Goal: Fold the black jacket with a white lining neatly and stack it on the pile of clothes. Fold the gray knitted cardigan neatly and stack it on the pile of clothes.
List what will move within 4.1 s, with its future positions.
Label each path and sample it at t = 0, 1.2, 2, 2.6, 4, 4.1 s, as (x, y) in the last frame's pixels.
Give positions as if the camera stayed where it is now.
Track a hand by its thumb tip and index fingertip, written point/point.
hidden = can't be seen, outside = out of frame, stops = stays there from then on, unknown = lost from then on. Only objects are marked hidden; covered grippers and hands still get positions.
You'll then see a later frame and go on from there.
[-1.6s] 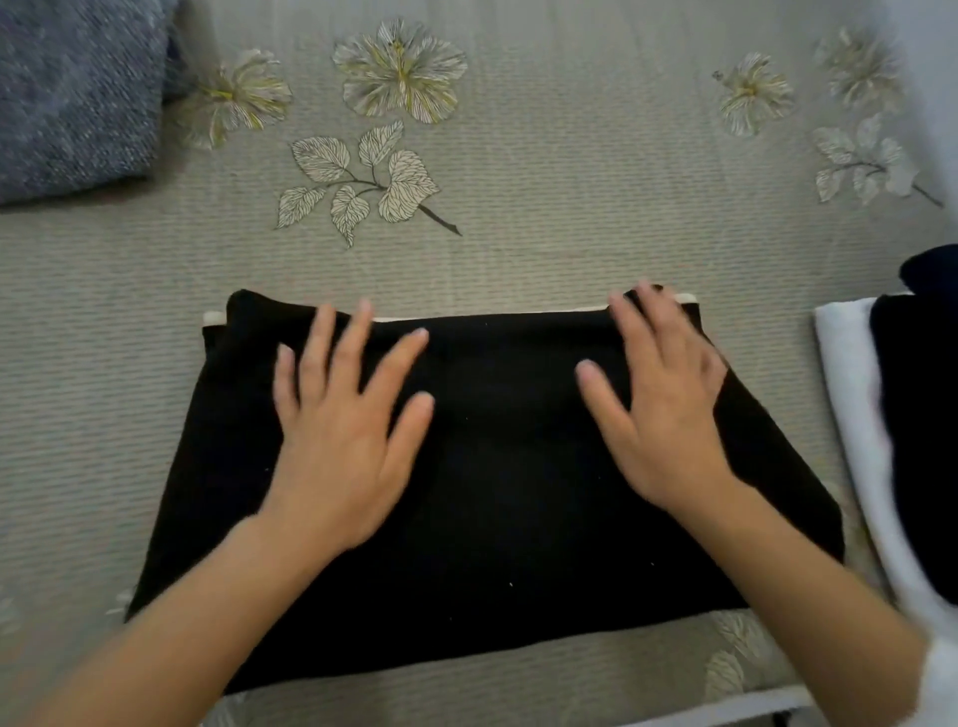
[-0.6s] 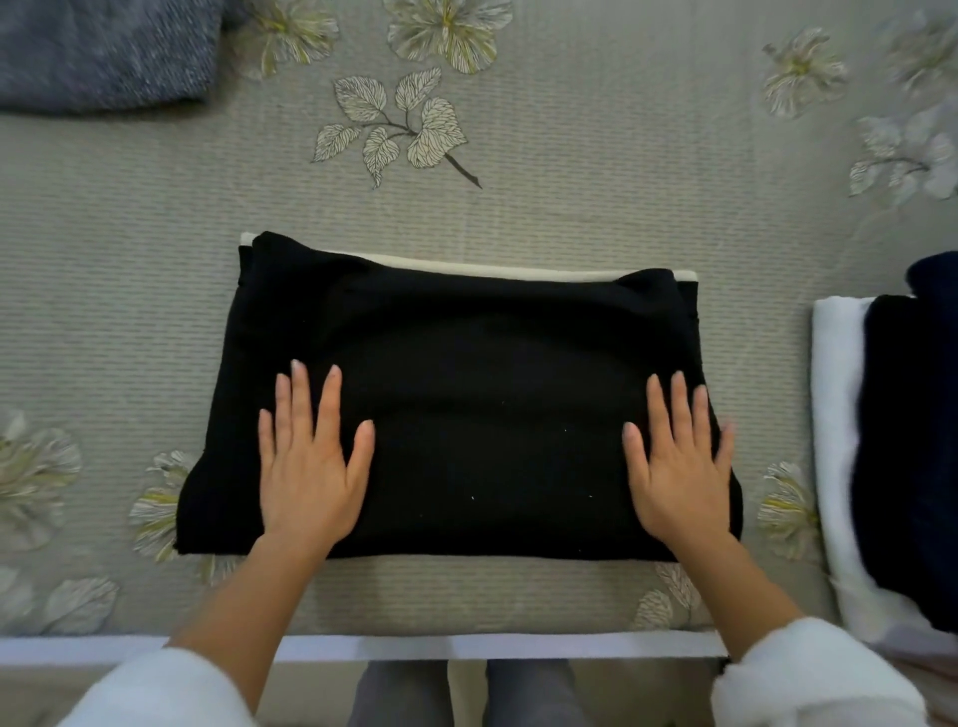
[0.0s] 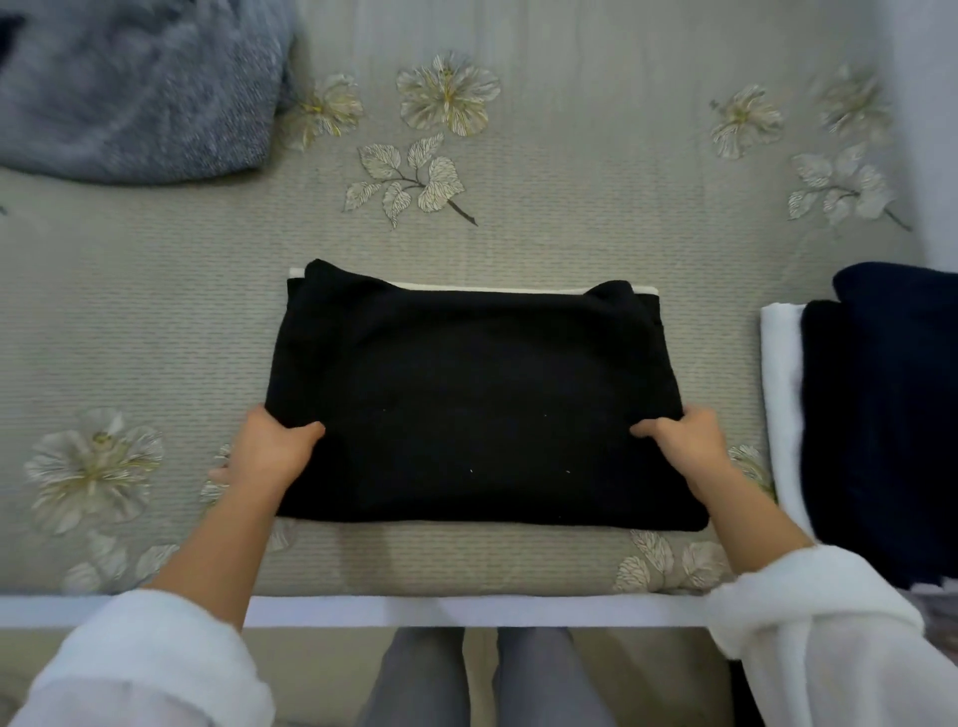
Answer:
black jacket with white lining: (479, 405) outside (930, 413) stops
left hand: (327, 422)/(291, 420) outside (882, 486)/(933, 403) (816, 420)/(820, 360) (97, 249)/(73, 222) (99, 246)/(74, 221)
right hand: (631, 430)/(647, 416) outside outside (896, 478)/(950, 445) (187, 155)/(168, 81) (192, 141)/(163, 54)

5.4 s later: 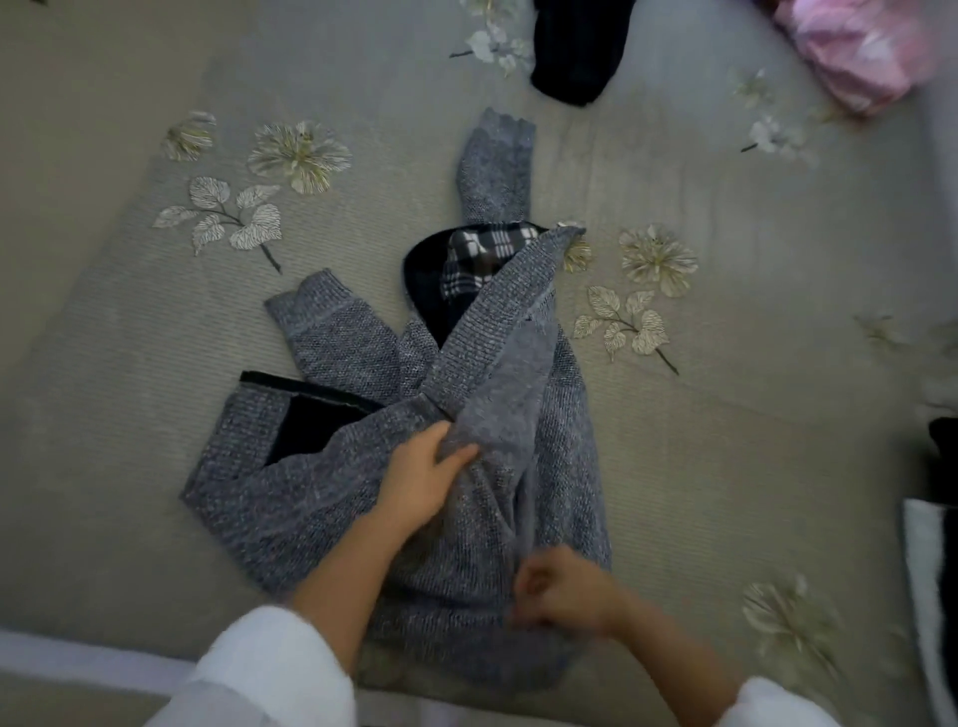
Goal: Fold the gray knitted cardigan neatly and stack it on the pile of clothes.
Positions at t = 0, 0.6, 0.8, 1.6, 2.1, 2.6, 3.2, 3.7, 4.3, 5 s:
gray knitted cardigan: (449, 465) (389, 475) (396, 409) (666, 602) (695, 666) (506, 627) (642, 410) (634, 621) (714, 679) (686, 613)
left hand: (475, 441)/(470, 437) (246, 527)/(261, 505) (225, 434)/(241, 406) (476, 655)/(480, 685) (633, 568)/(636, 564) outside unknown
right hand: (511, 615)/(523, 610) (484, 441)/(489, 445) (587, 282)/(582, 277) (845, 593)/(814, 586) outside (592, 508)/(603, 511) outside outside outside/(876, 723) (857, 532)/(841, 509)

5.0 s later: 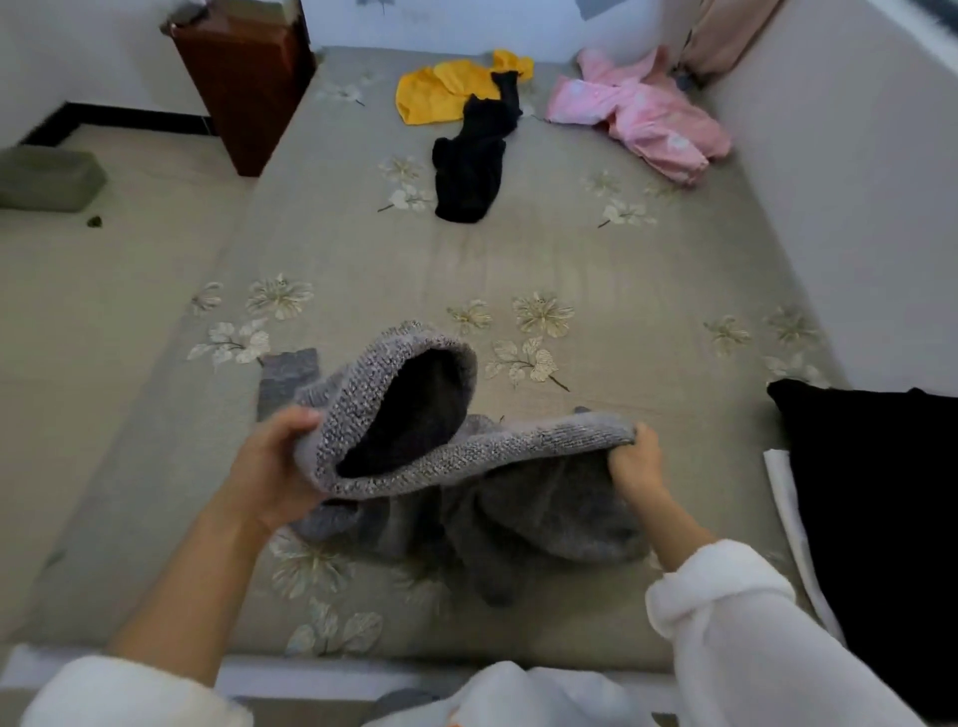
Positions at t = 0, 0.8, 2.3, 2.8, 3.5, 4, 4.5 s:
gray knitted cardigan: (449, 472) (454, 487) (525, 436) (522, 441) (518, 444) (517, 436) (536, 406)
left hand: (339, 410)/(380, 402) (451, 474)/(447, 493) (449, 517)/(446, 519) (436, 632)/(447, 591) (460, 541)/(443, 550) (440, 416)/(417, 388) (539, 397)/(539, 387)
right hand: (618, 448)/(608, 437) (659, 448)/(633, 436) (704, 526)/(687, 494) (598, 626)/(594, 604) (605, 536)/(610, 552) (594, 440)/(610, 425) (547, 376)/(543, 382)

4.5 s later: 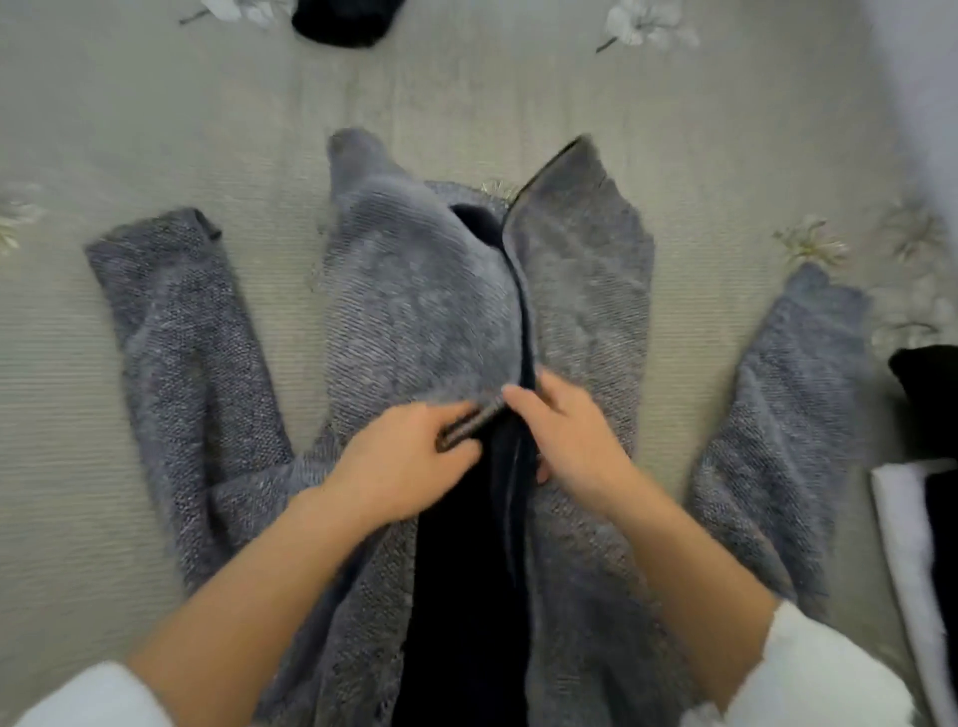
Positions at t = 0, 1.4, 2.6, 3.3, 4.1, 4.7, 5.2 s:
gray knitted cardigan: (479, 450) (469, 375) (488, 363) (473, 390) (473, 390) (474, 450) (471, 444)
left hand: (483, 436)/(485, 401) (364, 280)/(347, 250) (373, 269)/(352, 234) (382, 296)/(359, 259) (437, 685)/(442, 613) outside (403, 678)/(402, 685)
right hand: (499, 390)/(492, 401) (473, 203)/(470, 218) (525, 157)/(532, 166) (481, 381)/(498, 334) (513, 651)/(503, 594) outside (617, 591)/(597, 648)

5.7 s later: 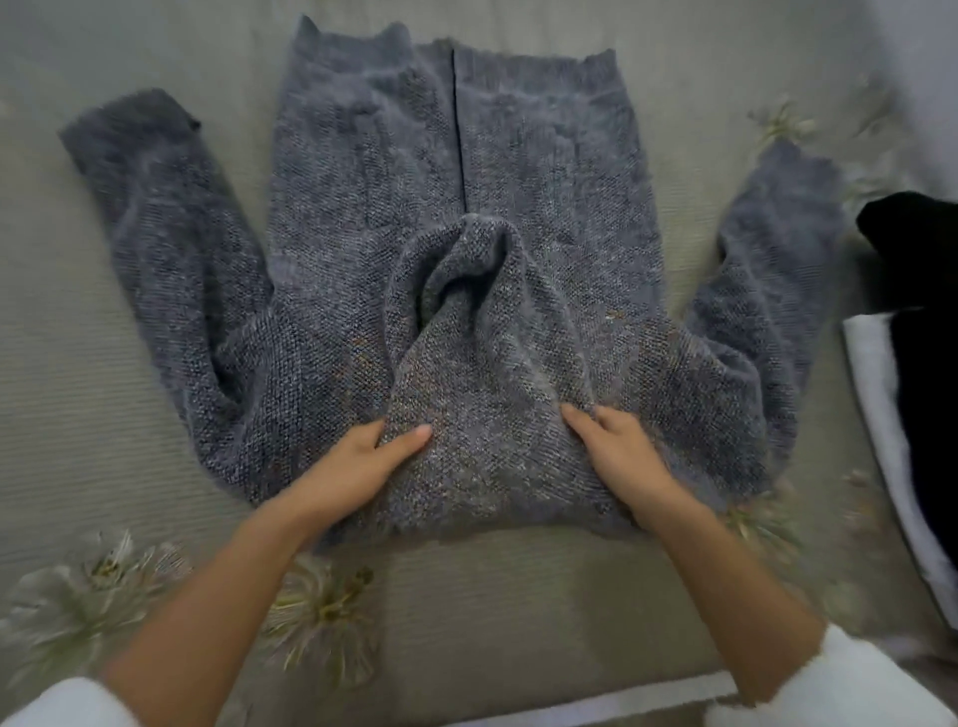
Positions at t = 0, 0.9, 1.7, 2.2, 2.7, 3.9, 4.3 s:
gray knitted cardigan: (472, 292) (494, 298) (663, 305) (499, 319) (475, 327) (405, 325) (412, 318)
left hand: (435, 427)/(437, 435) (590, 346)/(565, 286) (732, 452)/(719, 392) (638, 400)/(682, 406) (653, 469)/(656, 459) (134, 501)/(133, 491) (119, 364)/(62, 376)
right hand: (558, 402)/(560, 437) (791, 336)/(796, 318) outside (687, 18)/outside (601, 364)/(592, 314) (352, 527)/(330, 439) (286, 468)/(287, 388)

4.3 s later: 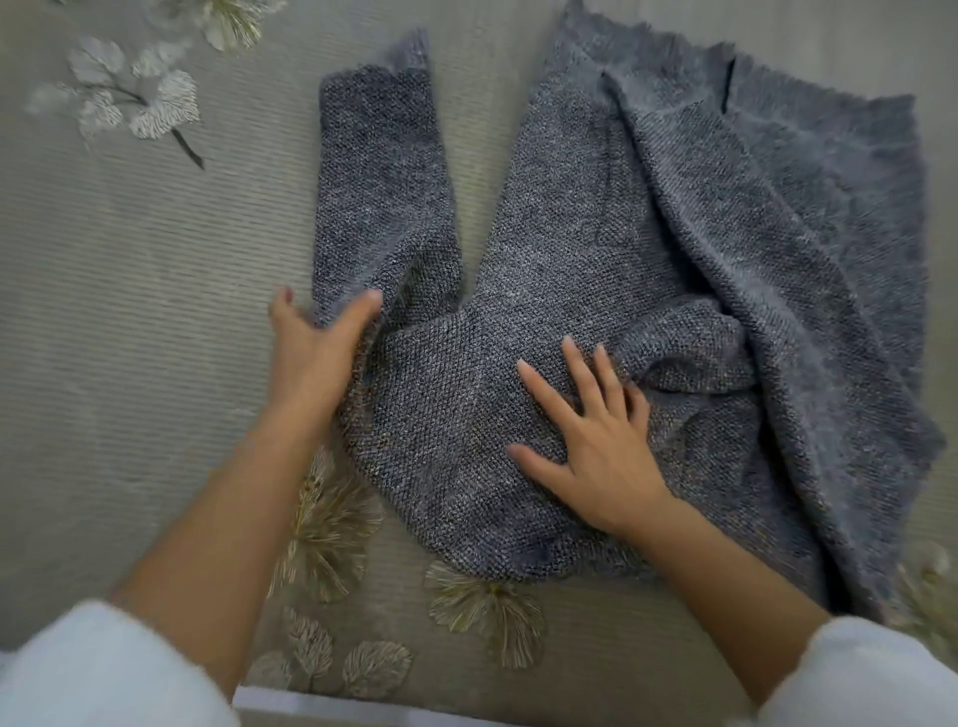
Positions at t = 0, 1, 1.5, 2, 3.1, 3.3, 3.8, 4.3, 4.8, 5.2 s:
gray knitted cardigan: (629, 315) (684, 326) (696, 322) (683, 324) (702, 339) (702, 339) (721, 344) outside (864, 684) (771, 514)
left hand: (381, 295)/(306, 289) (578, 164)/(538, 186) (612, 409)/(601, 337) (592, 383)/(573, 322) (587, 521)/(575, 432) (601, 602)/(614, 493) (556, 528)/(635, 475) outside outside/(767, 647) (674, 356)/(681, 350)
right hand: (512, 442)/(526, 360) (637, 389)/(651, 340) (786, 275)/(785, 270) (869, 190)/(884, 181) (762, 483)/(786, 408) (776, 602)/(836, 508) (796, 587)/(784, 508) outside outside outside

